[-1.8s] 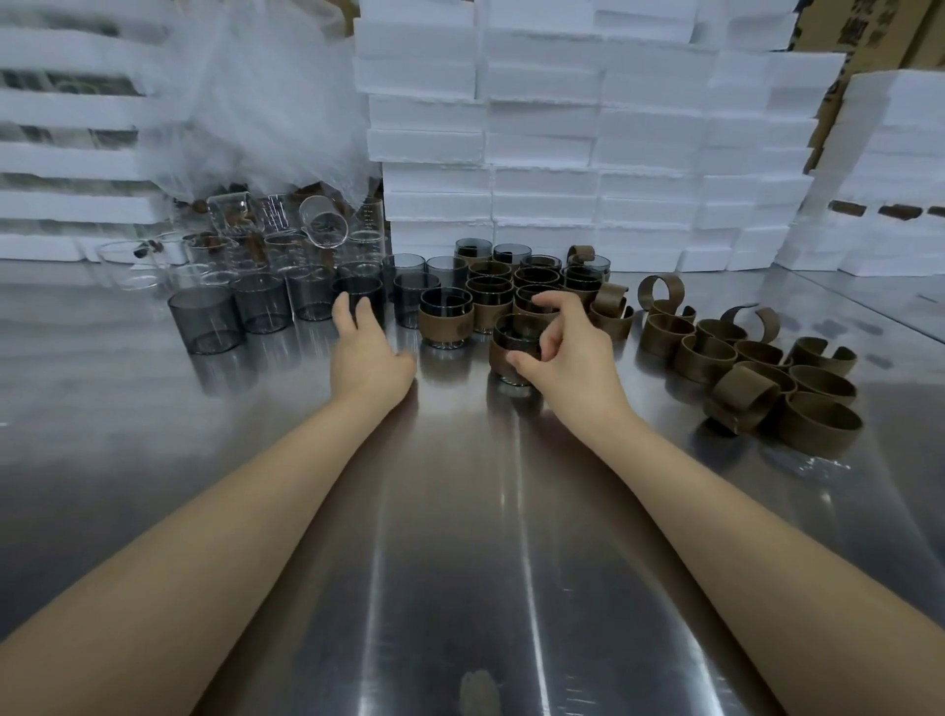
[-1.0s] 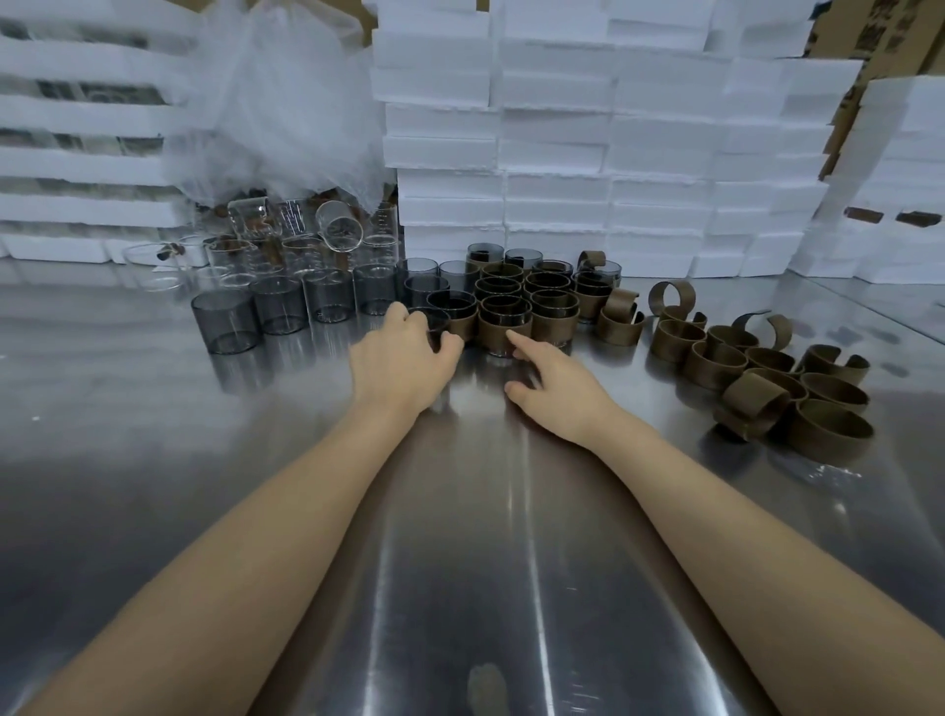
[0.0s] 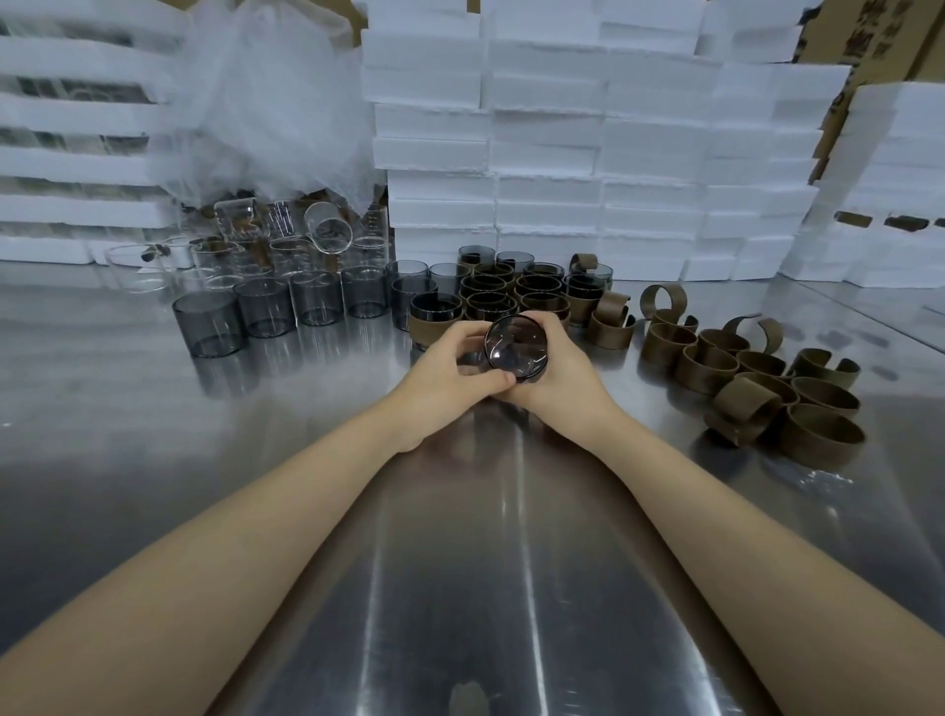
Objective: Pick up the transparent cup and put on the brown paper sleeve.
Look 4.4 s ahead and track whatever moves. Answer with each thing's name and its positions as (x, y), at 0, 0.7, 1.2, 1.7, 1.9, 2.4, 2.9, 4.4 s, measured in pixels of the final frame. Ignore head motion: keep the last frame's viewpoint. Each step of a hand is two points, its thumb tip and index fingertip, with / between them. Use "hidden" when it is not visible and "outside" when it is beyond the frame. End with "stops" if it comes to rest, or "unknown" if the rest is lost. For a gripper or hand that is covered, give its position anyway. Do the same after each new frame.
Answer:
smoky transparent cup: (515, 348) (516, 350) (507, 356) (490, 369) (488, 364) (518, 349) (507, 355) (482, 353)
left hand: (513, 376)/(504, 326) (489, 354)/(503, 334) (489, 327)/(487, 340) (515, 348)/(481, 331) (526, 375)/(487, 327) (484, 353)/(504, 334) (478, 320)/(503, 324) (527, 375)/(514, 321)
right hand: (488, 388)/(513, 323) (489, 393)/(509, 327) (491, 402)/(496, 327) (484, 395)/(470, 322) (493, 401)/(473, 321) (497, 390)/(500, 328) (482, 376)/(480, 327) (506, 320)/(462, 357)

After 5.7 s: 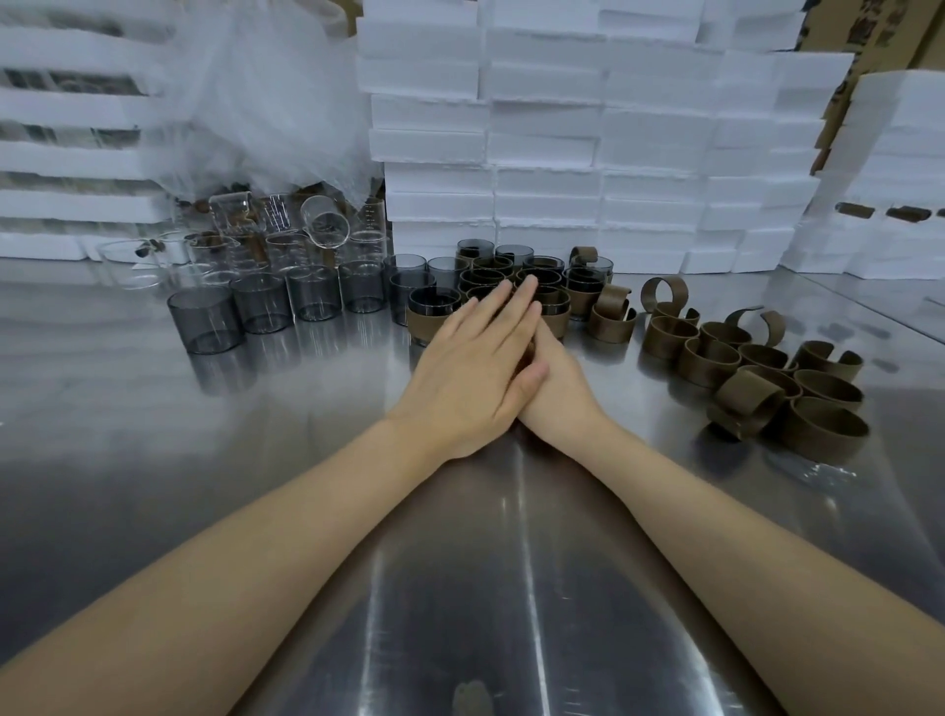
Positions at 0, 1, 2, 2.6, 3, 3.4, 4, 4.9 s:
smoky transparent cup: hidden (501, 337) (533, 342) (475, 331) (481, 335) (491, 344) (515, 343) (509, 353)
brown paper sleeve: (669, 337) (669, 337) (669, 337) (664, 331) (585, 340) (525, 341) (525, 316) (524, 339)
left hand: (543, 352)/(534, 295) (473, 292)/(517, 331) (513, 312)/(546, 336) (490, 313)/(472, 306) (465, 298)/(484, 304) (490, 333)/(485, 300) (516, 326)/(521, 305) (497, 369)/(501, 302)
right hand: (488, 353)/(497, 309) (515, 383)/(507, 317) (547, 309)/(502, 332) (630, 353)/(634, 337) (581, 303)/(580, 286) (545, 323)/(535, 306) (543, 323)/(554, 328) (527, 342)/(552, 343)

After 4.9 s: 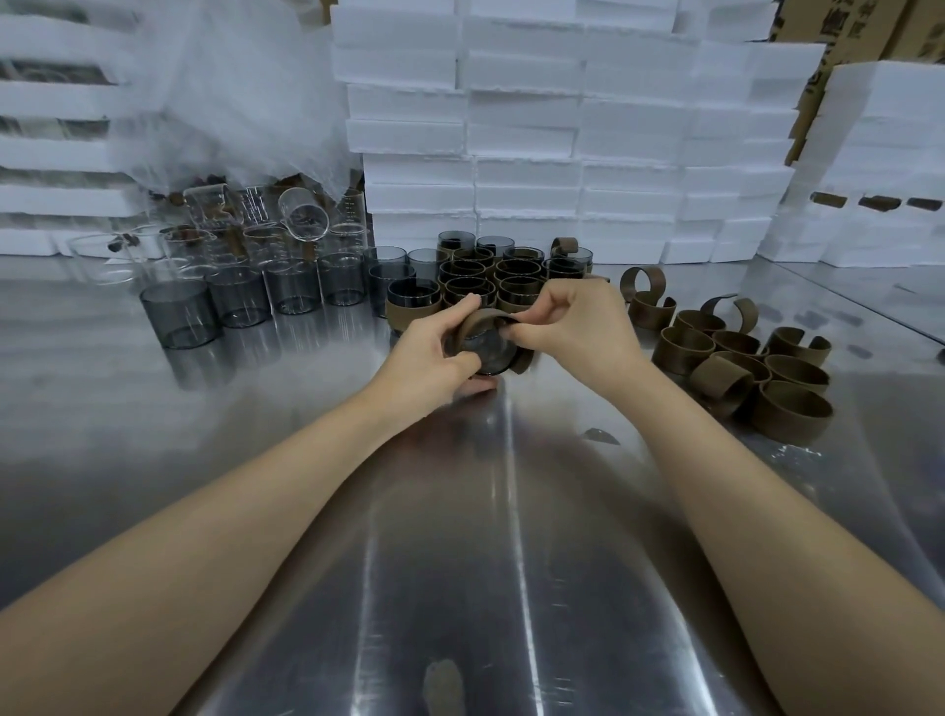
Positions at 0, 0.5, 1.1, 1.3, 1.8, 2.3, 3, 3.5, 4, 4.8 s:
smoky transparent cup: (487, 343) (476, 318) (494, 316) (497, 313) (494, 310) (466, 318) (472, 326) (498, 339) (525, 332) (482, 283)
brown paper sleeve: (498, 328) (477, 314) (495, 322) (497, 322) (494, 319) (466, 321) (469, 329) (494, 350) (522, 342) (481, 288)
smoky transparent cup: (180, 314) (180, 314) (180, 314) (180, 314) (180, 314) (180, 314) (180, 314) (180, 314) (184, 307) (467, 356)
left hand: (474, 358)/(479, 292) (452, 321)/(478, 286) (468, 305)/(487, 318) (471, 307)/(493, 319) (471, 306)/(498, 310) (476, 357)/(463, 273) (477, 360)/(470, 281) (307, 313)/(315, 268) (230, 312)/(199, 310) (476, 337)/(451, 364)
right hand: (504, 331)/(527, 332) (501, 285)/(472, 308) (523, 275)/(488, 295) (527, 272)/(491, 293) (528, 278)/(488, 290) (501, 302)/(473, 310) (479, 303)/(466, 309) (483, 334)/(516, 303) (512, 328)/(552, 299) (493, 370)/(484, 324)

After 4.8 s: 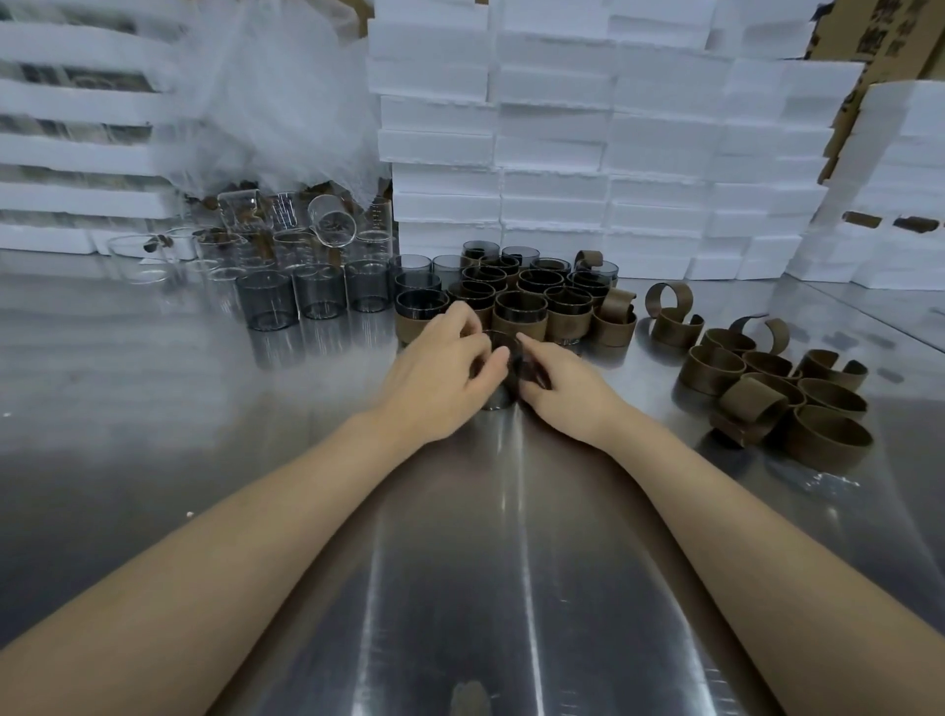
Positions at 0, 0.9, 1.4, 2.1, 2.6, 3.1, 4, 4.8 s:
smoky transparent cup: (496, 369) (518, 349) (523, 344) (514, 348) (499, 364) (502, 352) (514, 346) (499, 343)
left hand: (503, 349)/(476, 375) (517, 374)/(506, 315) (503, 364)/(514, 319) (488, 329)/(499, 323) (507, 329)/(507, 335) (531, 379)/(512, 321) (483, 313)/(503, 318) (520, 338)/(518, 311)
right hand: (517, 383)/(509, 336) (497, 386)/(511, 308) (492, 391)/(506, 313) (494, 392)/(495, 314) (493, 389)/(485, 318) (490, 399)/(490, 317) (498, 399)/(500, 309) (516, 313)/(460, 352)

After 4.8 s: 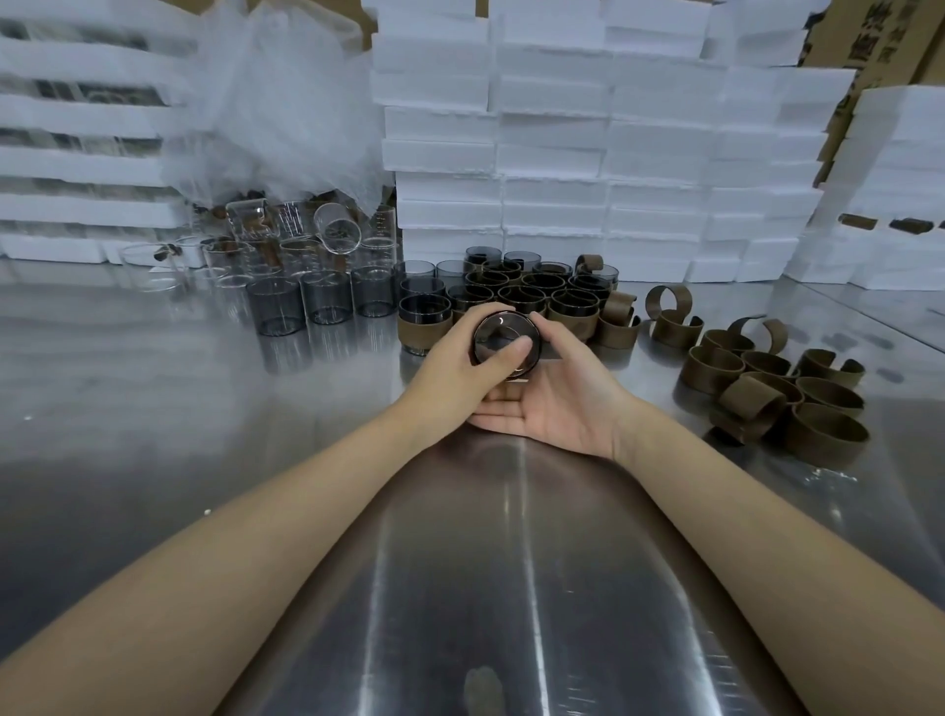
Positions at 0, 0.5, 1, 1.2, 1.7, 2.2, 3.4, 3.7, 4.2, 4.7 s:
smoky transparent cup: (505, 344) (495, 351) (494, 346) (496, 346) (494, 349) (516, 339) (498, 355) (510, 348) (511, 341) (542, 377)
left hand: (524, 340)/(522, 313) (487, 297)/(518, 321) (531, 340)/(517, 322) (527, 330)/(518, 319) (480, 295)/(507, 318) (478, 330)/(506, 278) (463, 302)/(509, 323) (470, 301)/(531, 327) (547, 352)/(527, 335) (561, 398)/(552, 354)
right hand: (520, 315)/(465, 355) (510, 335)/(481, 374) (517, 329)/(471, 365) (521, 329)/(473, 359) (513, 321)/(480, 365) (519, 319)/(486, 344) (492, 407)/(500, 351) (516, 394)/(512, 290) (539, 372)/(523, 372) (570, 327)/(521, 341)

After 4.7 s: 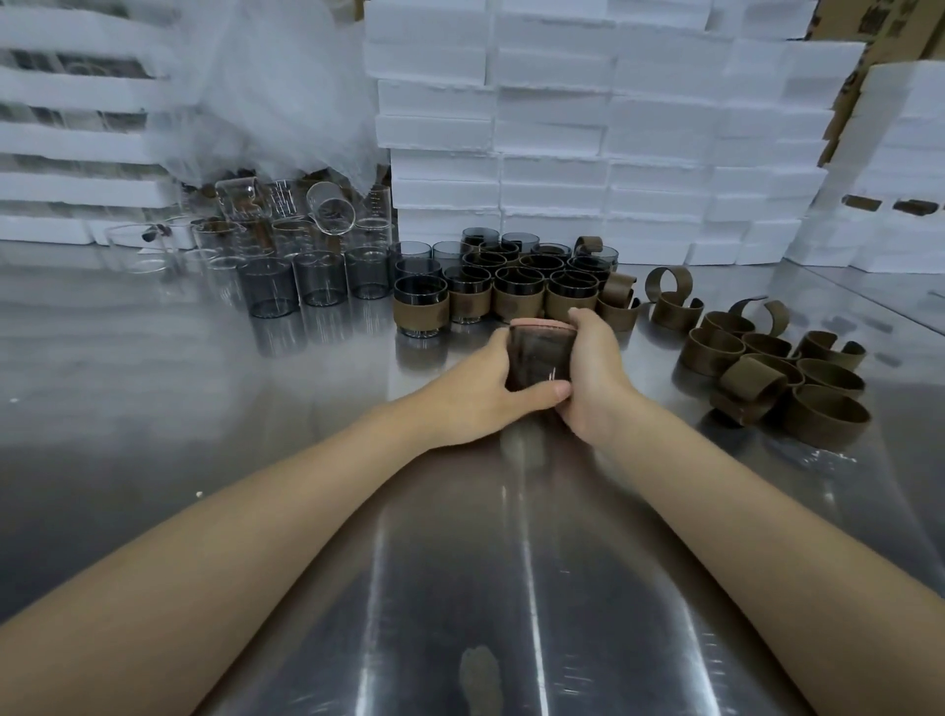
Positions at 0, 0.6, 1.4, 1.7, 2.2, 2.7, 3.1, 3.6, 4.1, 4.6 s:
smoky transparent cup: (540, 359) (506, 304) (503, 345) (486, 341) (507, 328) (485, 331) (485, 330) (488, 332) (501, 336) (516, 337)
brown paper sleeve: (712, 351) (712, 351) (712, 351) (712, 351) (712, 351) (717, 352) (643, 357) (554, 362) (563, 309) (532, 312)
left hand: (559, 379)/(550, 335) (464, 284)/(522, 302) (480, 280)/(477, 262) (440, 282)/(504, 314) (525, 300)/(519, 302) (505, 289)/(492, 298) (494, 296)/(502, 321) (492, 302)/(494, 293) (508, 316)/(507, 296) (526, 323)/(533, 301)
right hand: (569, 307)/(519, 322) (474, 330)/(513, 281) (467, 377)/(499, 332) (464, 376)/(492, 319) (507, 365)/(509, 301) (615, 340)/(629, 308) (611, 334)/(593, 304) (567, 343)/(550, 320) (589, 300)/(556, 295) (542, 296)/(534, 278)

